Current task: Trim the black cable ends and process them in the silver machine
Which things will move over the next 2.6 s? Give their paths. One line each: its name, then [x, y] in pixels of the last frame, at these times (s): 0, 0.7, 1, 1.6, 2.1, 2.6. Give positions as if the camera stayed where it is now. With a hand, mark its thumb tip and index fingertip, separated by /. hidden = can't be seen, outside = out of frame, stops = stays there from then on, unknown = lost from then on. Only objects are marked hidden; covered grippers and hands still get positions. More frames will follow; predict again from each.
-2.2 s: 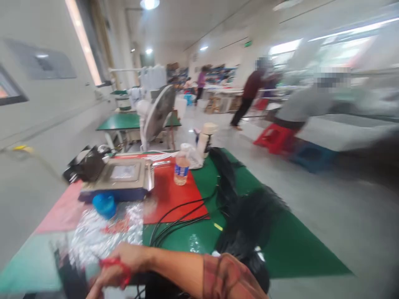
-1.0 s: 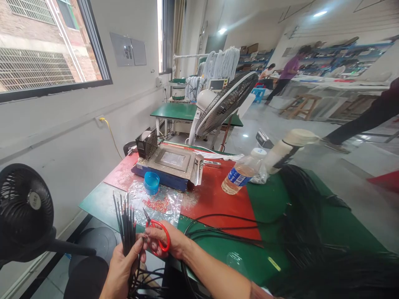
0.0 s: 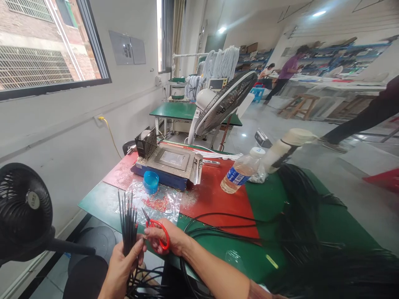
left hand: [145, 239]/[146, 245] [144, 239]/[146, 246] [143, 236]/[144, 239] [142, 237]/[143, 238] [143, 237]/[143, 237] [143, 238]/[145, 241]

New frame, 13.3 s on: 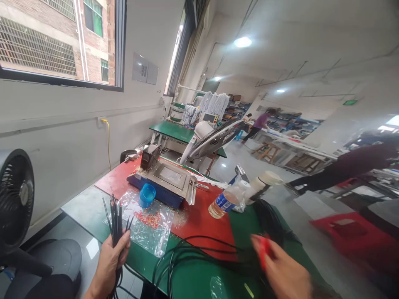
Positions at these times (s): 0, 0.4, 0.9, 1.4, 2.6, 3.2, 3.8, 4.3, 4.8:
red-handled scissors: [264, 249] [158, 236] [145, 260] [160, 240] [153, 254] [156, 250] [164, 238] [160, 245] [162, 245]
bundle of black cables: [117, 232] [124, 245] [116, 258] [127, 244] [124, 237] [128, 231] [132, 239] [132, 242] [133, 243]
left hand: [131, 231]/[128, 237] [137, 242]/[136, 262] [123, 239]/[125, 234] [141, 245]/[138, 264] [142, 233]/[137, 241] [146, 230]/[141, 235] [148, 242]/[147, 244] [147, 245]/[143, 258] unknown
right hand: [252, 240]/[252, 244] [145, 238]/[142, 237] [131, 270]/[133, 267] [150, 246]/[144, 241] [144, 254]/[160, 254] [146, 249]/[163, 252] [155, 233]/[156, 250] [150, 244]/[152, 253] [153, 241]/[150, 259]

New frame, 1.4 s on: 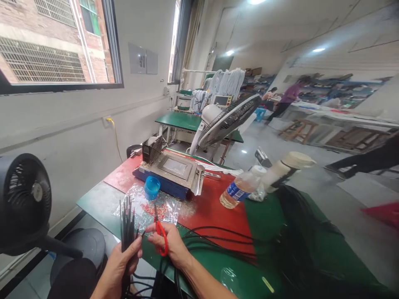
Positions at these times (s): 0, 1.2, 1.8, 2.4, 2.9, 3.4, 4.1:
red-handled scissors: [160, 232] [155, 245] [158, 240] [164, 229] [161, 236] stops
bundle of black cables: [128, 235] [125, 228] [129, 223] [134, 230] [134, 233] stops
left hand: [141, 236]/[140, 253] [142, 225]/[139, 232] [146, 222]/[143, 227] [148, 233]/[149, 235] [148, 236]/[146, 248] unknown
right hand: [148, 237]/[146, 232] [146, 245]/[163, 245] [149, 240]/[166, 243] [154, 225]/[157, 241] [149, 235]/[154, 244] [151, 232]/[151, 249] [151, 232]/[151, 248]

